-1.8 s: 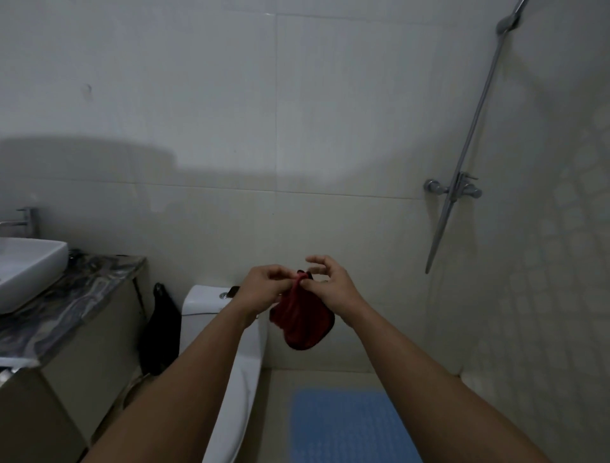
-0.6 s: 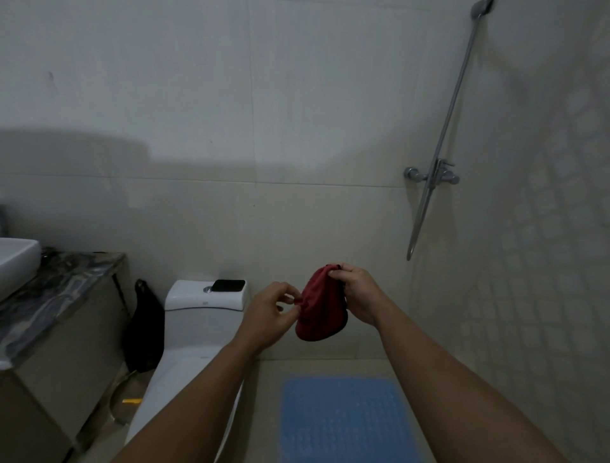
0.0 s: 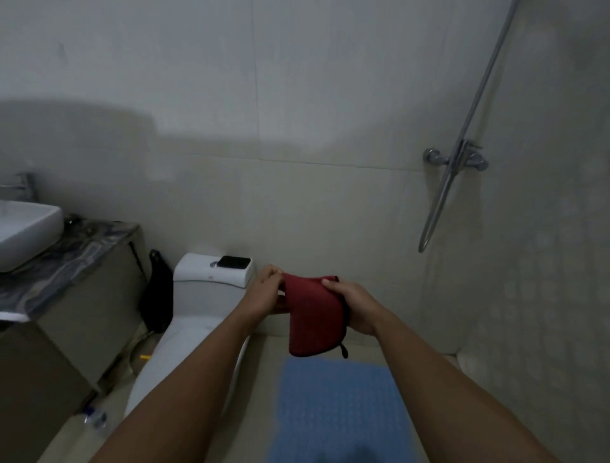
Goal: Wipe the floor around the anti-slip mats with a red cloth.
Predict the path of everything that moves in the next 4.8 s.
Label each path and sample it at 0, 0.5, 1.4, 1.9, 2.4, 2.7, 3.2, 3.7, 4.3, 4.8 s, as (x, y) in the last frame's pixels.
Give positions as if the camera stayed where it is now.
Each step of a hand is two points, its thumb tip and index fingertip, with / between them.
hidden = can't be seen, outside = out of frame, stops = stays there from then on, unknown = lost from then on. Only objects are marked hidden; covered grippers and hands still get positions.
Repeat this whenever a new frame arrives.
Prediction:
red cloth with black trim: (315, 315) (305, 370) (266, 420) outside outside (242, 452) (266, 439) (267, 397) (269, 373) (270, 364)
left hand: (282, 277)/(283, 284) (265, 368)/(261, 362) outside outside outside outside outside (280, 439)/(273, 434) (285, 399)/(276, 388) (284, 398)/(276, 388)
right hand: (321, 286)/(316, 289) (308, 353)/(301, 358) (265, 428)/(264, 427) outside outside outside (276, 458)/(272, 452) (269, 409)/(265, 398) (270, 385)/(267, 374) (271, 372)/(270, 364)

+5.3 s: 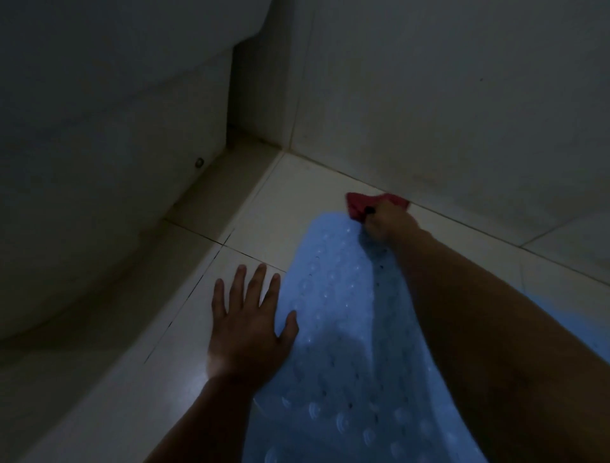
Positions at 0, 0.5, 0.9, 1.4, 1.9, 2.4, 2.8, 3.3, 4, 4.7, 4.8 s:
red cloth with black trim: (375, 204) (392, 218) (445, 239) (437, 238) (439, 240) (587, 293) outside outside outside outside outside
left hand: (297, 310)/(276, 271) (295, 309)/(274, 272) (300, 312)/(279, 273) (321, 316)/(318, 269) (468, 404)/(452, 352) (473, 403)/(456, 347) (475, 399)/(454, 346) (501, 417)/(466, 344) outside/(504, 396) outside outside
right hand: (368, 231)/(372, 220) (374, 230)/(371, 227) (440, 258)/(436, 239) (421, 253)/(422, 236) (425, 263)/(424, 238) (581, 322)/(565, 291) outside outside outside outside outside

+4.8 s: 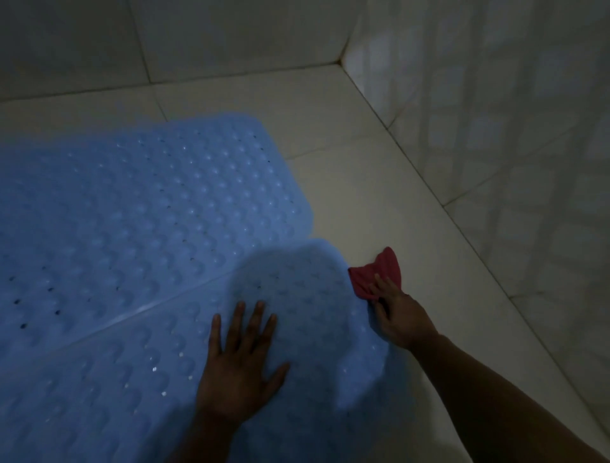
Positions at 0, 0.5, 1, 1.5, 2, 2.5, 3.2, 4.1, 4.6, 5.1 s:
red cloth with black trim: (376, 275) (430, 400) outside outside outside outside outside hidden hidden hidden
left hand: (283, 364)/(269, 318) (287, 362)/(273, 316) (201, 452)/(176, 419) outside outside outside outside unknown
right hand: (375, 303)/(368, 281) (415, 432)/(409, 394) outside outside outside outside outside unknown

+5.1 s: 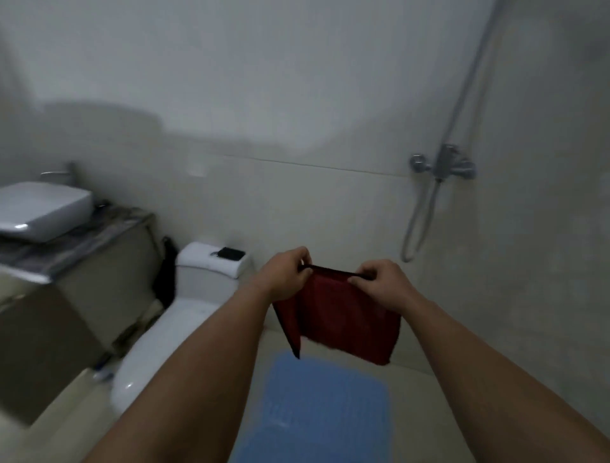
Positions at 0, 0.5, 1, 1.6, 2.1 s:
red cloth with black trim: (338, 313) (112, 334) outside hidden hidden
left hand: (311, 269)/(308, 267) (36, 320)/(48, 322) unknown
right hand: (349, 281)/(357, 287) (116, 293)/(117, 294) outside unknown

